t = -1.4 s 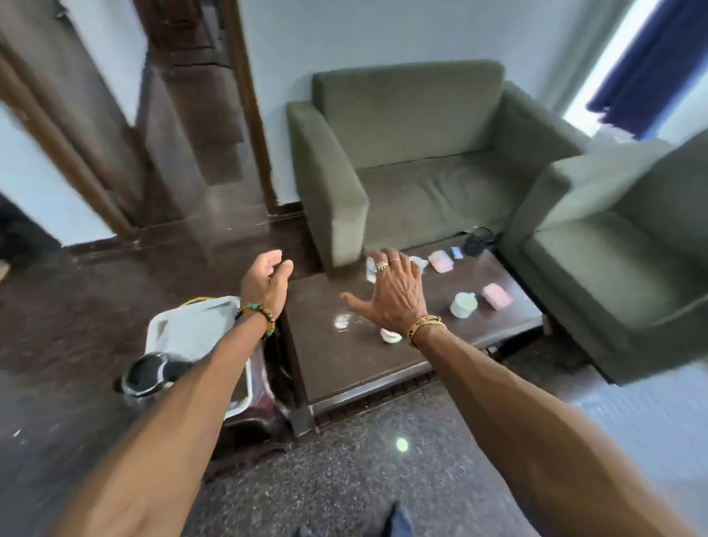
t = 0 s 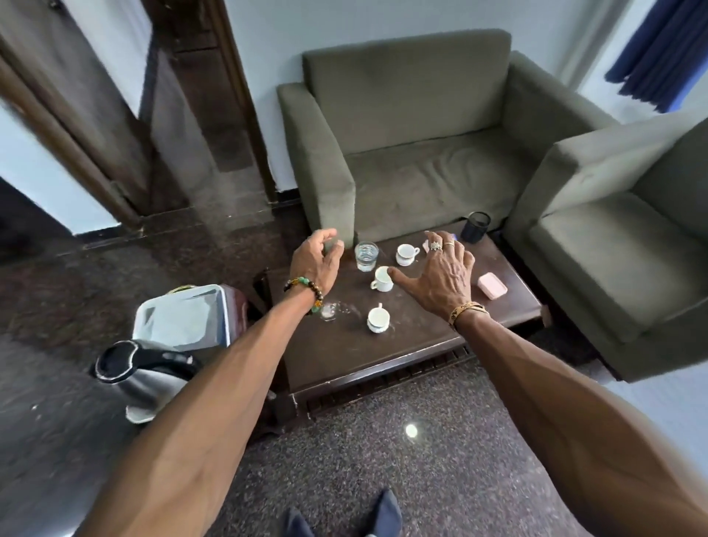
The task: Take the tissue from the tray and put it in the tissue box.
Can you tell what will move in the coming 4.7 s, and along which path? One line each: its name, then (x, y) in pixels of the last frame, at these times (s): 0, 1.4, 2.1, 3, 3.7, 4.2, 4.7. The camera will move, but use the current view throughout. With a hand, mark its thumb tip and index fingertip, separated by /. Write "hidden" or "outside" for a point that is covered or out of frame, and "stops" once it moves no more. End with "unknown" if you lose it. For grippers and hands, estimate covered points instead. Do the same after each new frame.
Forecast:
clear zip bag with blue seal: (179, 321) (179, 321) (179, 321) (177, 324) (123, 228) (130, 211) (148, 211)
white paper tissues: (175, 321) (175, 321) (175, 321) (162, 317) (122, 227) (129, 211) (144, 212)
left hand: (338, 242)/(334, 233) (130, 287)/(130, 284) (182, 293)/(184, 293) (188, 304)/(190, 305) (123, 221)/(124, 220) (108, 188)/(118, 191) (126, 182)/(134, 186)
right hand: (389, 271)/(428, 238) (181, 283)/(190, 264) (203, 291)/(206, 287) (214, 292)/(211, 298) (115, 212)/(118, 206) (124, 193)/(126, 193) (191, 209)/(192, 210)

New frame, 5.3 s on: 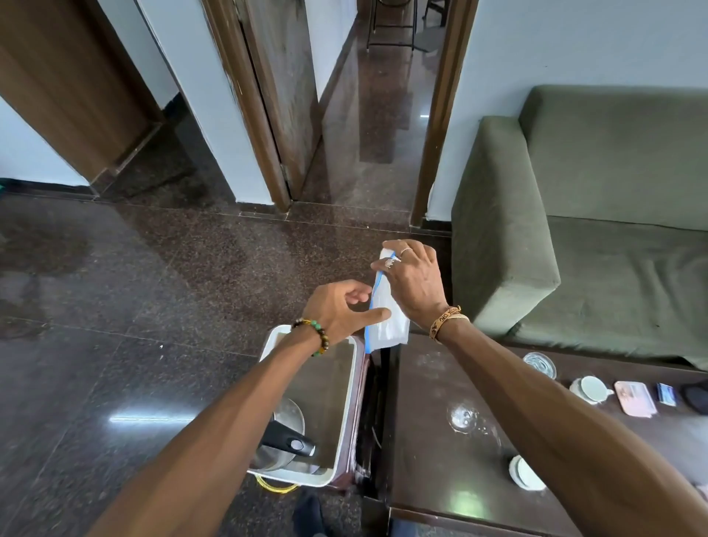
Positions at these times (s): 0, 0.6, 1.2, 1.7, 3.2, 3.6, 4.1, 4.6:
clear zip bag with blue seal: (385, 310) (362, 316) (361, 319) (353, 329) (350, 338) (350, 338) (352, 346) (339, 322)
white paper tissues: (387, 314) (366, 325) (360, 316) (353, 341) (344, 336) (332, 338) (335, 343) (357, 322)
left hand: (387, 311)/(372, 297) (355, 291)/(356, 300) (332, 320)/(327, 323) (352, 317)/(346, 317) (339, 324)/(331, 339) (296, 322)/(299, 322) (299, 327)/(302, 325) (295, 322)/(294, 315)
right hand: (389, 270)/(378, 268) (352, 289)/(367, 278) (382, 295)/(376, 286) (375, 322)/(356, 317) (354, 327)/(349, 320) (348, 332)/(338, 321) (344, 344)/(341, 332) (366, 329)/(366, 325)

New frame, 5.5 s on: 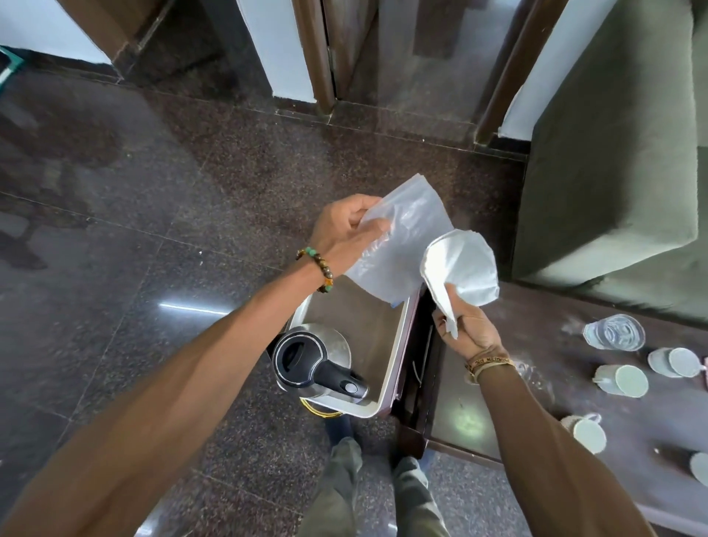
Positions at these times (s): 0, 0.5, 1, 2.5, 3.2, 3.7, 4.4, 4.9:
clear zip bag with blue seal: (400, 238) (369, 256) (345, 293) (343, 287) (355, 324) (355, 324) hidden hidden
white paper tissues: (460, 271) (414, 273) (378, 297) (380, 297) (470, 272) outside outside outside
left hand: (390, 221)/(388, 206) (345, 241)/(341, 233) (319, 283)/(319, 274) (337, 289)/(334, 286) (458, 266)/(437, 269) outside outside outside
right hand: (444, 289)/(438, 283) (413, 283)/(411, 276) (379, 303)/(387, 305) (382, 301)/(390, 300) (493, 284)/(488, 300) outside unknown

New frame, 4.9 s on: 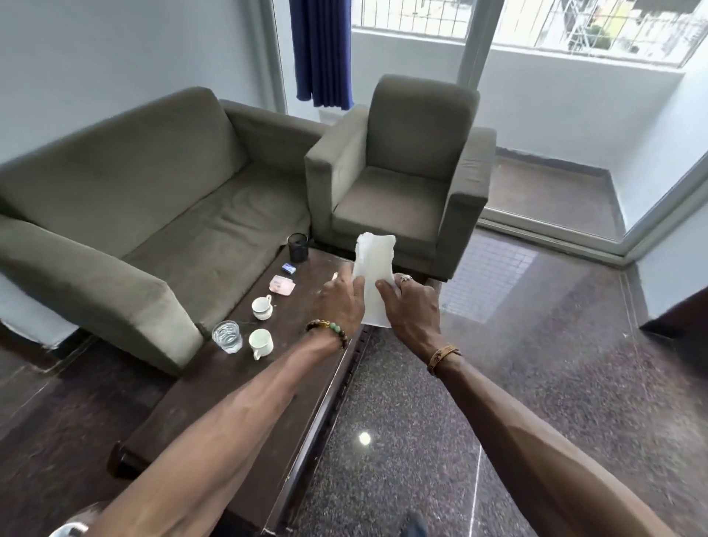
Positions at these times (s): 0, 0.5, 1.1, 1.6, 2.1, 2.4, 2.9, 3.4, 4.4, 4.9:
white paper tissues: (374, 277) (410, 248) (403, 213) (404, 193) (372, 180) (345, 198) (308, 182) (310, 226) (286, 217) (289, 228)
left hand: (359, 274)/(349, 272) (401, 248)/(392, 250) (396, 212)/(389, 218) (400, 190)/(394, 200) (368, 182)/(369, 194) (341, 199)/(343, 210) (304, 183)/(308, 194) (307, 230)/(313, 233) (288, 227)/(289, 231) (289, 234)/(288, 240)
right hand: (383, 278)/(389, 296) (420, 246)/(430, 265) (409, 210)/(419, 222) (408, 195)/(417, 203) (380, 177)/(391, 182) (351, 196)/(362, 197) (314, 179)/(325, 181) (316, 223)/(324, 220) (295, 219)/(302, 217) (296, 228)/(302, 228)

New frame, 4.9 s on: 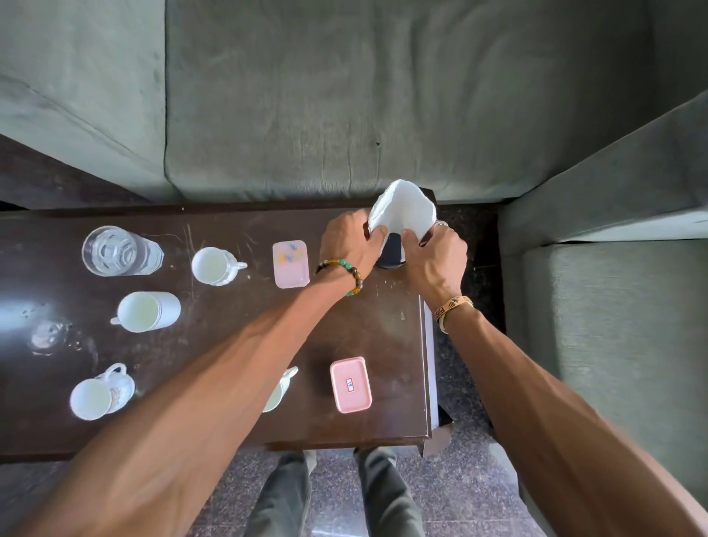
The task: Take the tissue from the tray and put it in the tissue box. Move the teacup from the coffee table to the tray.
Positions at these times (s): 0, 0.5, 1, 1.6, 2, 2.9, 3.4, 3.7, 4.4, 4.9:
white paper tissues: (403, 213) (401, 224) (402, 227) (398, 236) stops
left hand: (382, 225)/(370, 230) (381, 230)/(367, 236) (383, 224)/(381, 221) (353, 243)/(345, 219) (306, 256)/(294, 196) unknown
right hand: (410, 229)/(418, 245) (414, 236)/(417, 246) (419, 230)/(413, 238) (428, 249)/(450, 234) (469, 229)/(519, 177) unknown

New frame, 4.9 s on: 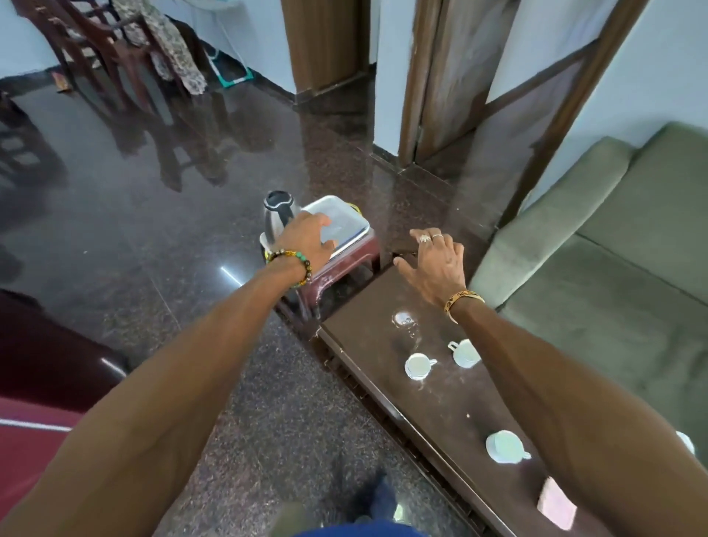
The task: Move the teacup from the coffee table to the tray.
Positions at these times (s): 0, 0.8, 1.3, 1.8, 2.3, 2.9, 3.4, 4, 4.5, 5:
white teacup: (418, 367) (418, 367) (418, 367) (418, 367) (415, 365) (384, 244) (327, 210) (327, 190) (327, 183) (327, 204)
left hand: (333, 241)/(327, 223) (454, 257)/(458, 247) (433, 336)/(436, 330) (418, 345)/(420, 346) (413, 352)/(416, 354) (375, 237)/(380, 238) (319, 202)/(326, 203) (319, 185)/(323, 185) (323, 169)/(324, 174) (319, 198)/(322, 201)
right hand: (397, 258)/(414, 236) (492, 291)/(519, 288) (459, 367)/(476, 371) (435, 376)/(430, 382) (425, 368)/(426, 366) (395, 232)/(392, 241) (331, 197)/(335, 209) (334, 178)/(329, 187) (334, 176)/(331, 183) (333, 193)/(330, 200)

